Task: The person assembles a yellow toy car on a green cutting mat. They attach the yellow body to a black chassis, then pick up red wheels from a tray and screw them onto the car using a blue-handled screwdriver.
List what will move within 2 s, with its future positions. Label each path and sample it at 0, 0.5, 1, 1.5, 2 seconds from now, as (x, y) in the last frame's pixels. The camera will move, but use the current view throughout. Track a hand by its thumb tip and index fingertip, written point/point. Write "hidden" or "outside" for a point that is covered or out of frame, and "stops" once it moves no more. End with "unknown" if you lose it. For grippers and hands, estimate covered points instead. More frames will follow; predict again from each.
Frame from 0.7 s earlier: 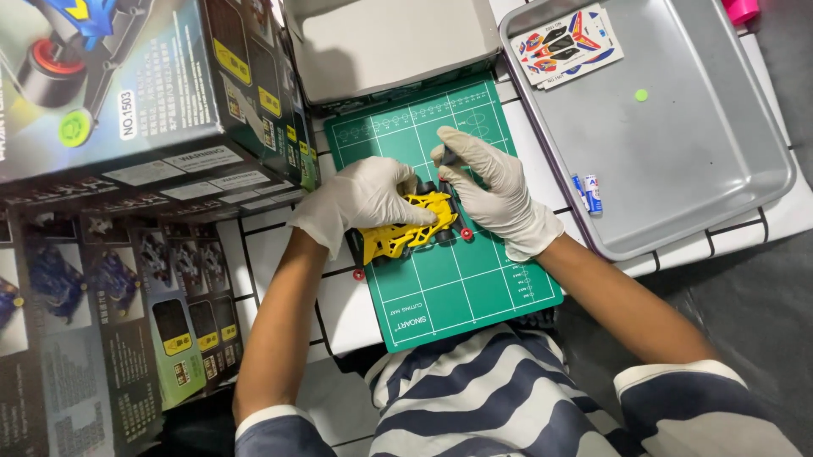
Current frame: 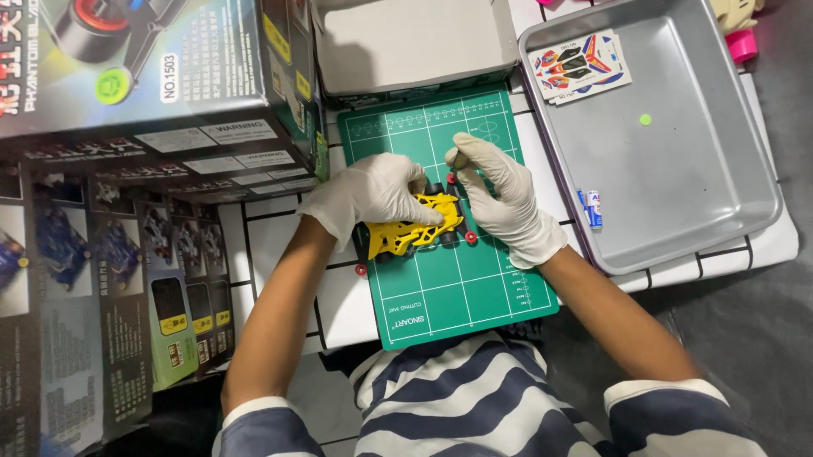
right hand: (459, 165)/(455, 137) (450, 161)/(454, 128) (451, 157)/(464, 119) (452, 157)/(469, 119) (451, 162)/(462, 127)

